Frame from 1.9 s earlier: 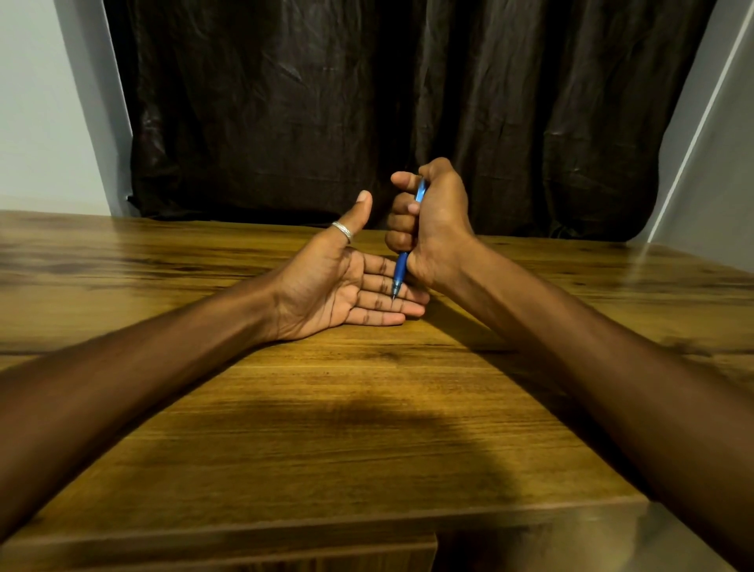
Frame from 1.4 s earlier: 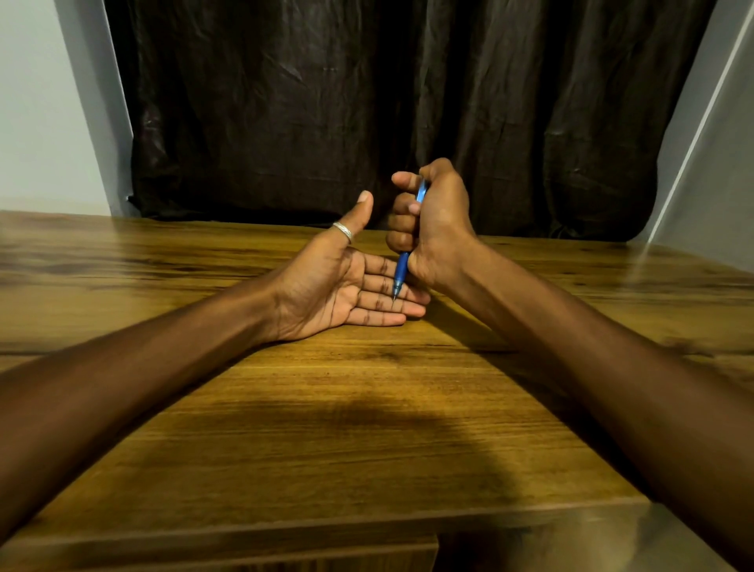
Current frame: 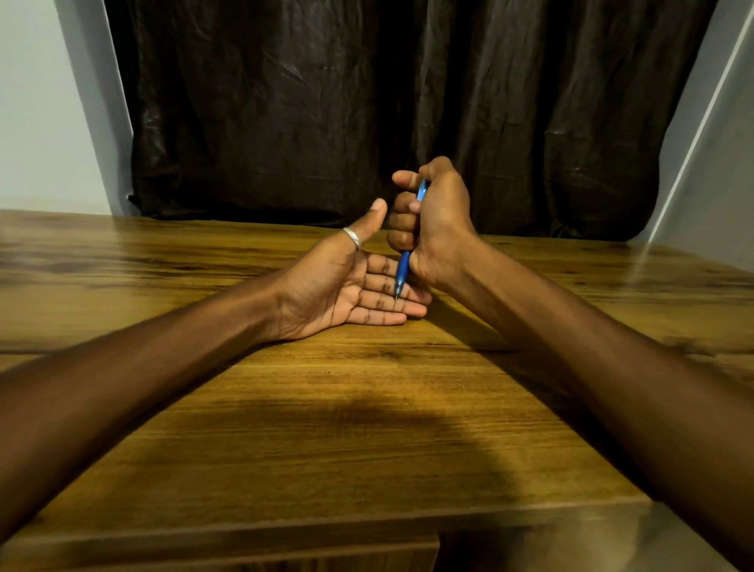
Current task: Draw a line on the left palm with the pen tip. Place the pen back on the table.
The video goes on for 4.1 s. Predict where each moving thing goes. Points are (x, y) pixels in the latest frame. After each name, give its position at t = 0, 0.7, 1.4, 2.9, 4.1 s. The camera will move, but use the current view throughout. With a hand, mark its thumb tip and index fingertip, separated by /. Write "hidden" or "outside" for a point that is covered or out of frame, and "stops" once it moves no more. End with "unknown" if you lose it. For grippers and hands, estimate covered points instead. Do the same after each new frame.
blue pen: (410, 238) (420, 232) (420, 233) (412, 233) (397, 271)
left hand: (389, 215)/(419, 280) (394, 333)/(419, 270) (400, 318)/(417, 272) (407, 258)/(412, 268) (355, 265)/(354, 267)
right hand: (423, 176)/(394, 183) (433, 172)/(411, 175) (433, 173)/(409, 176) (429, 166)/(398, 180) (384, 252)/(393, 254)

